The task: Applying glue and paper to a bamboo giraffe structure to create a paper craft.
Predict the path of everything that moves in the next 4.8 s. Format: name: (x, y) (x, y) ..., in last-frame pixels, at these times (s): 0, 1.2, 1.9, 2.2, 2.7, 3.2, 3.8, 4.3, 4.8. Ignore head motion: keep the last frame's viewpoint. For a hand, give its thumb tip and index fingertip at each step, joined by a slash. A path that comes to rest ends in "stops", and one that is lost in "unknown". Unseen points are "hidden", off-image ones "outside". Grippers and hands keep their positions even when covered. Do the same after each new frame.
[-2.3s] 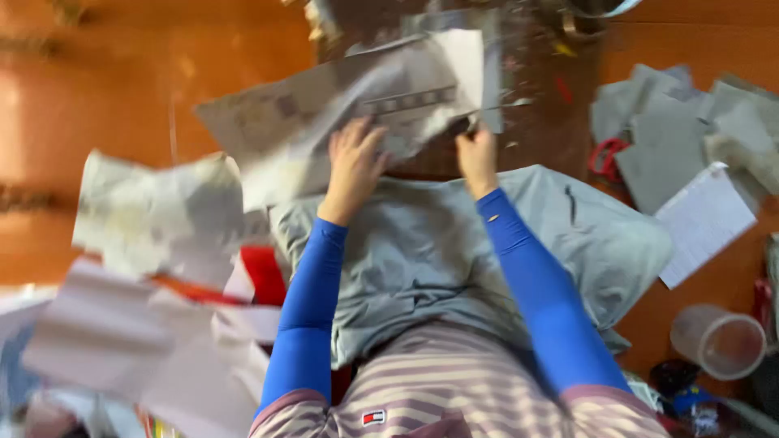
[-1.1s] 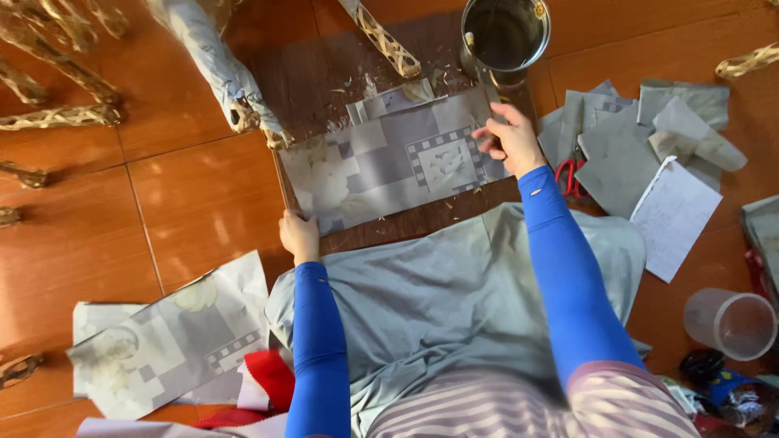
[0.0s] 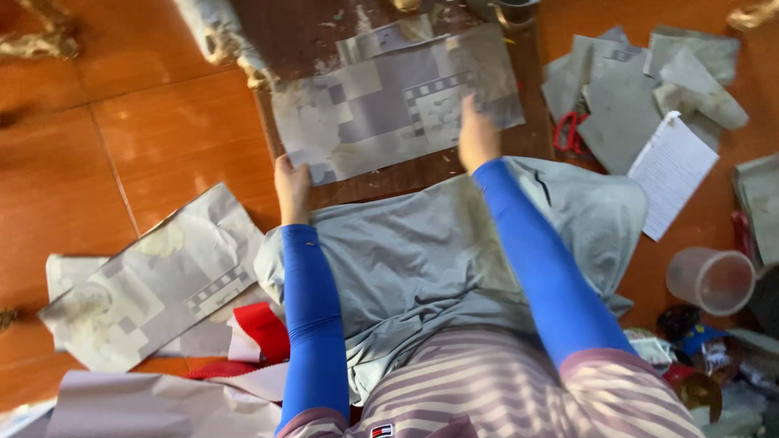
large grey patterned paper sheet: (396, 107) (405, 112) (396, 112) (390, 102) (391, 100) (410, 115) stops
woven bamboo giraffe frame: (219, 27) (219, 27) (219, 27) (219, 27) (219, 27) (219, 27) (172, 23) (282, 96) (429, 118)
thin glue brush: hidden (440, 164) (515, 90) (541, 122) (418, 102) (536, 32) stops
left hand: (303, 165)/(296, 153) (303, 160)/(310, 159) (293, 155)/(298, 158) (286, 147)/(299, 145) (295, 151)/(297, 144) (297, 159)/(283, 145) (262, 144)/(264, 131) (298, 99)/(218, 70) (360, 187)/(374, 183)
right hand: (466, 107)/(463, 117) (468, 202)/(458, 186) (538, 129)/(533, 126) (564, 154)/(561, 150) (456, 127)/(448, 111) (371, 24)/(377, 10) (184, 3)/(193, 6) (296, 82)/(288, 56) (435, 189)/(431, 164)

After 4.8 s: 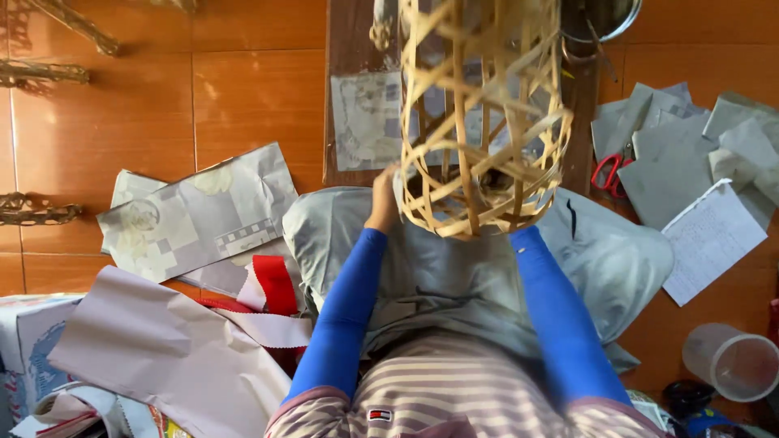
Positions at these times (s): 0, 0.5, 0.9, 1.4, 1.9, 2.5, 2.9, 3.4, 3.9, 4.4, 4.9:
large grey patterned paper sheet: (371, 122) (371, 122) (371, 122) (371, 122) (442, 121) (478, 99) (465, 99) (460, 98) (466, 134) (550, 82) (467, 41)
woven bamboo giraffe frame: (481, 103) (460, 104) (454, 92) (473, 79) (473, 79) (473, 79) (473, 79) (473, 79) (473, 79) (473, 79) (459, 32)
left hand: (394, 164)/(408, 164) (395, 159)/(397, 153) (387, 163)/(392, 146) (338, 131)/(324, 123) (337, 127)/(329, 123) (275, 151)/(263, 124) (272, 161)/(263, 139) (300, 153)/(295, 134) (360, 113)/(354, 88) (381, 111)/(404, 68) (410, 114)/(448, 76)
right hand: (466, 182)/(468, 157) (462, 180)/(458, 168) (459, 178)/(458, 163) (534, 126)/(542, 121) (555, 99)/(552, 100) (651, 130)/(635, 94) (608, 104)/(597, 69) (546, 126)/(540, 99) (522, 123)/(517, 95) (498, 66)/(490, 10) (487, 110)/(466, 67)

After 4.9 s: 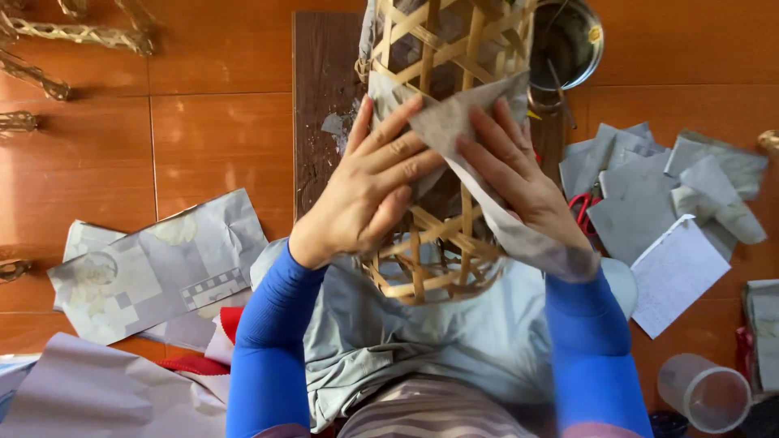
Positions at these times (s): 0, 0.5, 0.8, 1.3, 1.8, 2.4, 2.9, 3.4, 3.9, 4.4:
large grey patterned paper sheet: (456, 128) (446, 135) (443, 133) (450, 146) (444, 149) (446, 144) (443, 150) (443, 141) (425, 151) (435, 164)
woven bamboo giraffe frame: (448, 109) (440, 106) (438, 105) (433, 132) (428, 143) (425, 144) (437, 149) (436, 144) (410, 148) (416, 161)
left hand: (404, 195)/(440, 157) (416, 184)/(432, 133) (398, 165)/(430, 132) (388, 139)/(423, 129) (383, 138)/(416, 130) (389, 138)/(418, 126) (376, 191)/(386, 155) (369, 222)/(374, 206) (346, 218)/(338, 194) (373, 194)/(381, 184)
right hand: (480, 188)/(457, 150) (437, 231)/(425, 147) (419, 219)/(417, 154) (479, 259)/(493, 229) (471, 279)/(456, 271) (463, 214)/(454, 191) (377, 206)/(410, 134) (372, 194)/(405, 139) (493, 202)/(489, 183) (428, 209)/(441, 179)

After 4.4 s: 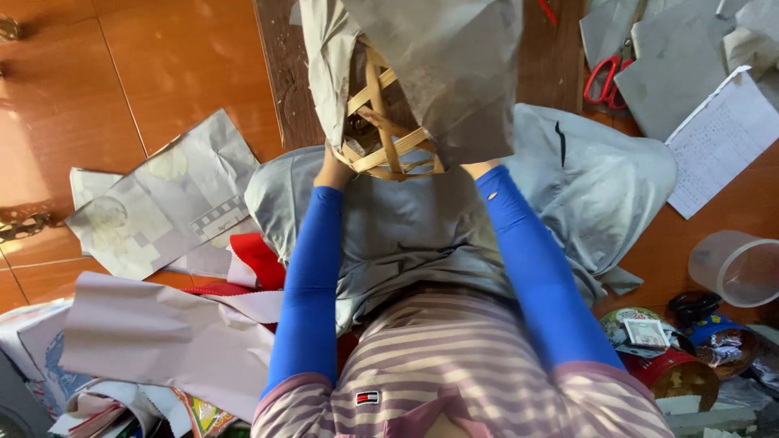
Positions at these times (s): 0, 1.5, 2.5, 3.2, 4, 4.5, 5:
large grey patterned paper sheet: (432, 67) (449, 65) hidden outside (406, 41) (407, 35) outside
woven bamboo giraffe frame: (408, 67) (408, 73) hidden outside outside (391, 2) outside
left hand: (362, 116)/(371, 102) (298, 131)/(294, 78) unknown
right hand: (427, 127)/(440, 88) (538, 73)/(538, 21) outside outside outside (433, 52)/outside (410, 140)/(417, 93)

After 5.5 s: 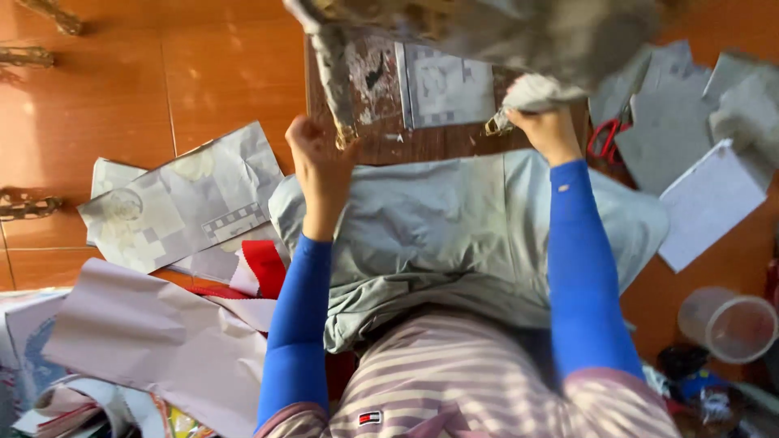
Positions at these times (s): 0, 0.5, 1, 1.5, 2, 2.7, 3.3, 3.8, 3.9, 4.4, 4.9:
large grey patterned paper sheet: (560, 36) (538, 45) (529, 25) (561, 24) (560, 16) (582, 15) (573, 3) outside (543, 0) (528, 18) outside
woven bamboo giraffe frame: (487, 27) (442, 33) (421, 21) (421, 37) (446, 14) (436, 18) outside outside outside (432, 13) outside
left hand: (356, 139)/(315, 122) (305, 76)/(304, 59) outside (304, 3)/outside (306, 23)/outside (336, 142)/(331, 133) (345, 129)/(329, 103) (342, 118)/(332, 99) (343, 117)/(334, 98) (345, 129)/(330, 97) (324, 131)/(317, 114)
right hand: (509, 106)/(511, 92) (503, 114)/(510, 102) (507, 95)/(508, 87) (513, 110)/(519, 84) (514, 103)/(524, 81) (526, 101)/(528, 82) (516, 124)/(512, 112) (501, 87)/(506, 82) (501, 81)/(504, 79) (501, 106)/(514, 78) (342, 74)/(360, 26)

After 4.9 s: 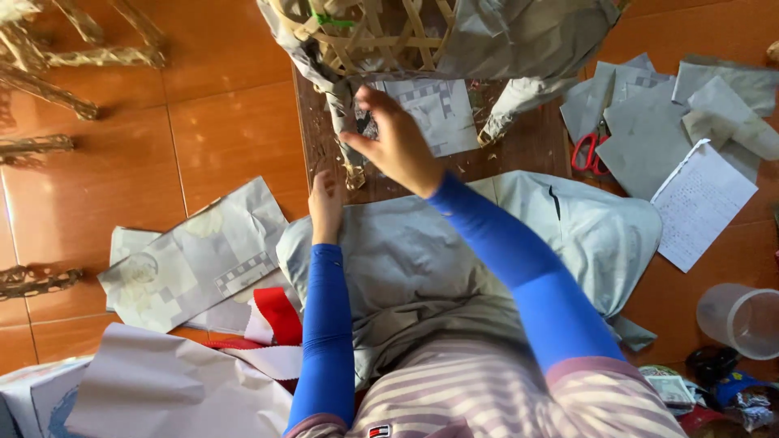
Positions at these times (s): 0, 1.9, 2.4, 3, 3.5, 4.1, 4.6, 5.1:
small folded paper with yellowish print: (707, 127) (707, 127) (707, 127) (707, 127) (707, 127) (651, 25) (432, 197) (445, 181)
narrow grey paper scrap: (734, 116) (734, 116) (734, 116) (734, 116) (734, 116) (701, 24) (548, 154) (548, 154)
left hand: (335, 184)/(328, 170) (427, 131)/(418, 140) (427, 128)/(419, 137) (448, 262)/(443, 262) (449, 256)/(435, 260) (445, 246)/(432, 250) (380, 171)/(402, 164) (399, 188)/(395, 172)

